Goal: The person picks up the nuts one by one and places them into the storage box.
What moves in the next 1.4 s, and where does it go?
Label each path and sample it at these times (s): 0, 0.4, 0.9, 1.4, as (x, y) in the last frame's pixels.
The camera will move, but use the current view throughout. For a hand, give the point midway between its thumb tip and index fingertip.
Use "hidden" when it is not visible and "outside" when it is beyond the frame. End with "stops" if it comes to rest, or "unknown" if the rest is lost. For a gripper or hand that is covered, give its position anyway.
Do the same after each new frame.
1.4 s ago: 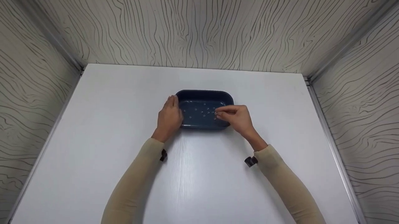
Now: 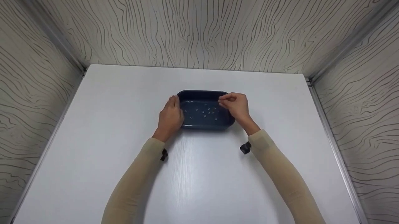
left hand: (183, 108) (183, 107) (183, 107) (175, 104)
right hand: (225, 105) (227, 107) (230, 108) (241, 104)

